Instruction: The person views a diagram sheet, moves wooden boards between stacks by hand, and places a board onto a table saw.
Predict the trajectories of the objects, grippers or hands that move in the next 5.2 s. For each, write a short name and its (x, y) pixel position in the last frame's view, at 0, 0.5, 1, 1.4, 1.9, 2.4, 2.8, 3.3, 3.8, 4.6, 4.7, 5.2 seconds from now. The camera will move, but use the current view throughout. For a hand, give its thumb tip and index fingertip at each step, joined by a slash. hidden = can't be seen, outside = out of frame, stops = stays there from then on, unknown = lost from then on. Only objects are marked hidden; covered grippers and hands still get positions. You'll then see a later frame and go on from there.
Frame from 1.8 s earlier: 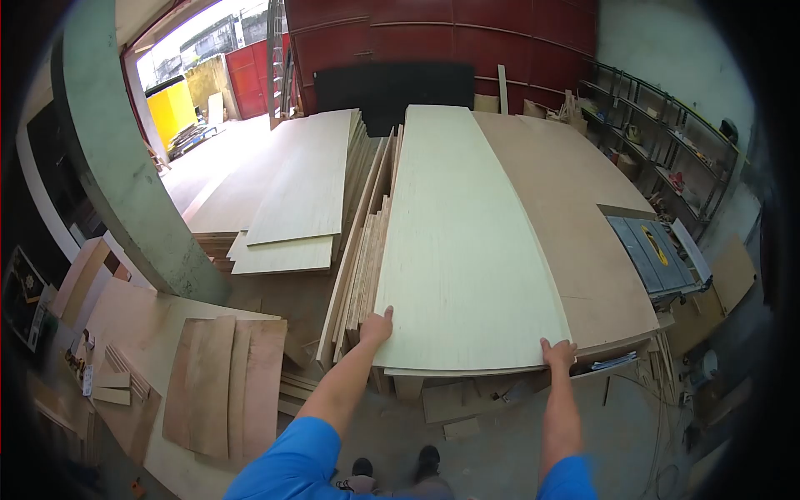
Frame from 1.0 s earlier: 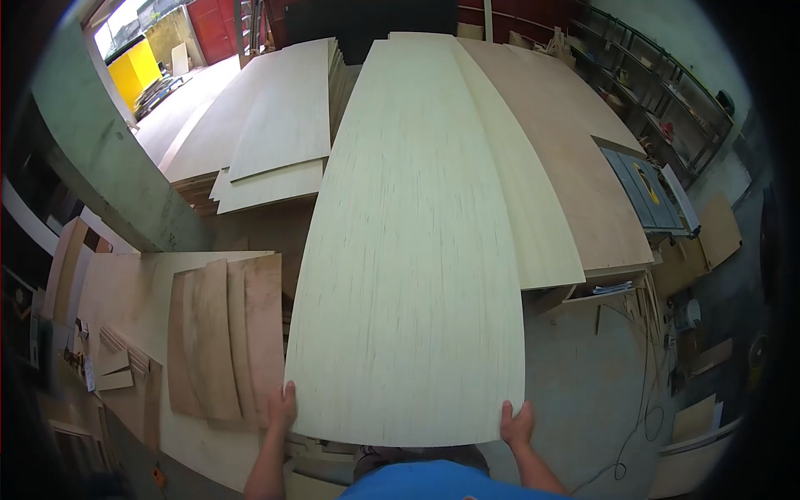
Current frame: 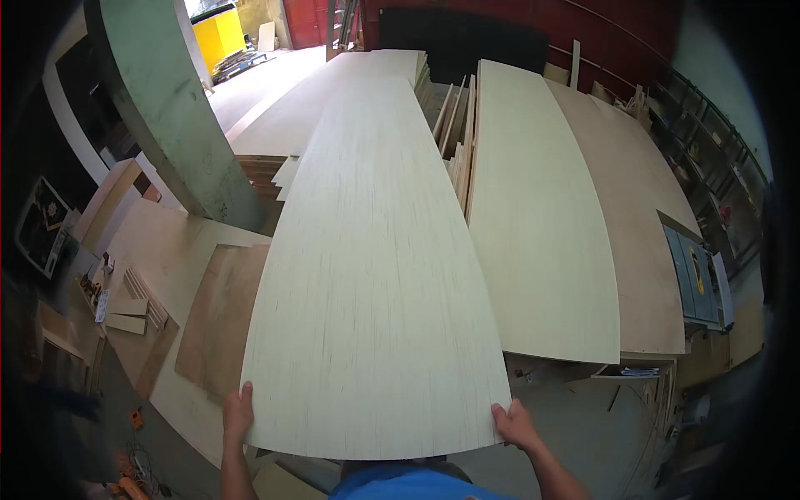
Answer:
pale plywood board: (372, 219) (310, 114) (355, 121) stops
yellowish plywood board with sticker: (538, 200) (538, 200) (538, 200) (538, 208) (512, 198) (456, 273) (455, 285) (417, 272) (366, 245) (338, 135) stops
left hand: (247, 381)/(248, 398) (210, 153)/(206, 156) (387, 326)/(390, 333) (474, 313)/(450, 307) (410, 284)/(393, 292) (296, 370)/(294, 378) (312, 420)/(309, 427) (367, 475)/(366, 481) (277, 415)/(281, 424) (246, 181)/(233, 174) (303, 222)/(301, 220) (445, 304)/(439, 319)
right hand: (494, 407)/(505, 414) (409, 159)/(408, 179) (493, 383)/(492, 395) (610, 344)/(622, 350) (568, 352)/(587, 359) (491, 455)/(504, 464) (517, 456)/(519, 462) (579, 405)/(582, 415) (499, 398)/(506, 408) (343, 263)/(356, 271) (350, 336)/(365, 341) (601, 348)/(602, 355)

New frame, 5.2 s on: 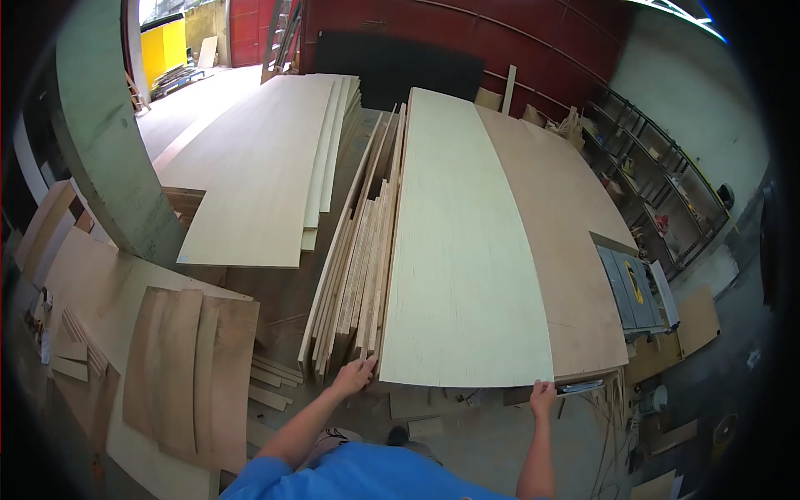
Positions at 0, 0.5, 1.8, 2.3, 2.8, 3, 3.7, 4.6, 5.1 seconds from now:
pale plywood board: (460, 231) (497, 246) (450, 411) (487, 416) (557, 420) (563, 415) (536, 373) (639, 348) (617, 343)
left hand: (375, 358)/(371, 370) (396, 346)/(369, 352) outside outside (532, 484)/(527, 487) (546, 468)/(539, 473) (475, 417)/(455, 425) (609, 403)/(606, 413) (574, 385)/(563, 386)
right hand: (537, 380)/(540, 385) (541, 368)/(556, 371) outside (553, 464)/(562, 460) (590, 470)/(598, 464) outside (574, 440)/(561, 445) (653, 374)/(644, 374) (644, 383)/(642, 386)

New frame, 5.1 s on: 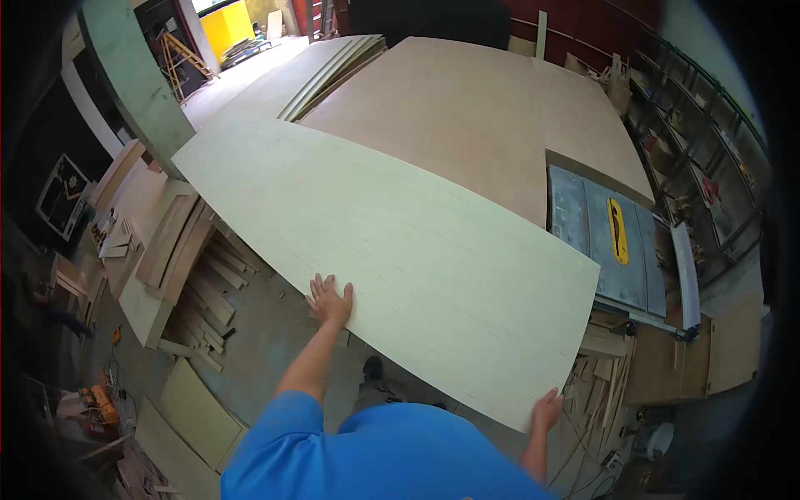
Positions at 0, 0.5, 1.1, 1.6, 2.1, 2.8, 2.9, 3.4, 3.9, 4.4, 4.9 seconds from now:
pale plywood board: (388, 237) (374, 234) (379, 239) (368, 224) (388, 207) (441, 189) (441, 188) (441, 178) (433, 177) stops
left hand: (349, 289)/(332, 280) (346, 285)/(329, 277) (347, 283)/(328, 274) (312, 244)/(300, 233) (390, 296)/(389, 273) (462, 241)/(452, 226) (464, 239)/(453, 224) (469, 246)/(464, 227) (454, 285)/(453, 268) stops
right hand: (556, 388)/(561, 396) (553, 387)/(550, 394) (547, 390)/(548, 403) (466, 411)/(466, 423) (499, 354)/(498, 371) (488, 404)/(497, 409) (463, 433)/(471, 439) (471, 460)/(467, 461) (451, 471)/(451, 463) (449, 465)/(454, 448) (446, 449)/(450, 434)

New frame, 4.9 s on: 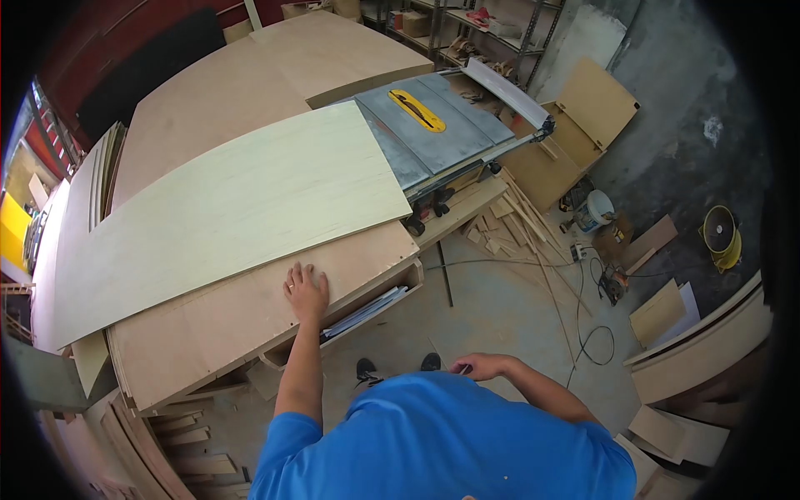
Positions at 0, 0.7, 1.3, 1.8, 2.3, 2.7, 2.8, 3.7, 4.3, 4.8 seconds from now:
left hand: (322, 276)/(309, 266) (321, 276)/(309, 267) (322, 277)/(309, 266) (321, 276)/(309, 267) (322, 275)/(310, 267) (323, 276)/(310, 267) (323, 276)/(310, 267) (470, 266)/(455, 228) (696, 365)/(693, 335) (684, 375)/(686, 360)
right hand: (459, 386)/(449, 374) (464, 383)/(452, 369) (451, 374)/(441, 364) (473, 390)/(460, 377) (442, 374)/(437, 369) (468, 381)/(463, 371) (473, 386)/(466, 373) (484, 372)/(484, 381) (500, 386)/(495, 393) (512, 388)/(507, 397)

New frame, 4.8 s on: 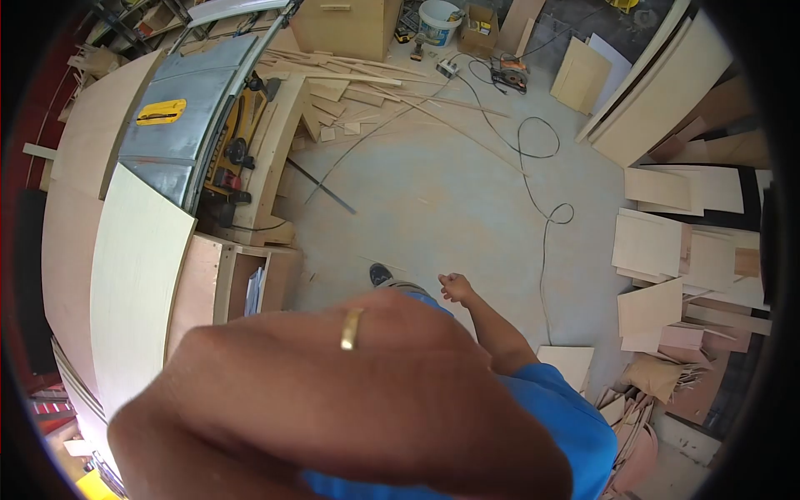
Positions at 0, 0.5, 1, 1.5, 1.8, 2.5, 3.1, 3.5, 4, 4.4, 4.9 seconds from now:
left hand: outside outside/(418, 480) unknown
right hand: (439, 275)/(444, 285) (429, 276)/(437, 283) (401, 275)/(411, 278) (435, 334)/(447, 334) (459, 320)/(467, 315) (434, 327)/(445, 323) (444, 314)/(453, 311) (441, 316)/(451, 311) stops

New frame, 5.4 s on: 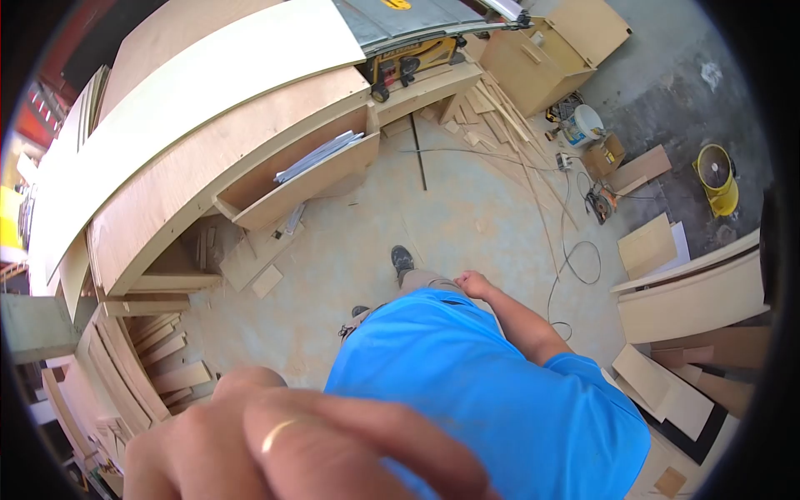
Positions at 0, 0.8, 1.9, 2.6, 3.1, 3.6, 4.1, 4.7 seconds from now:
pale plywood board: (162, 106) (162, 106) (162, 106) (162, 106) (248, 24) (250, 21) (273, 5) (263, 37)
right hand: (453, 281)/(459, 284) (451, 292)/(458, 297) (468, 264)/(472, 270) (504, 254)/(503, 263) (493, 165)/(493, 173) (485, 130)/(487, 137) (526, 126)/(526, 133) (503, 101)/(503, 106)

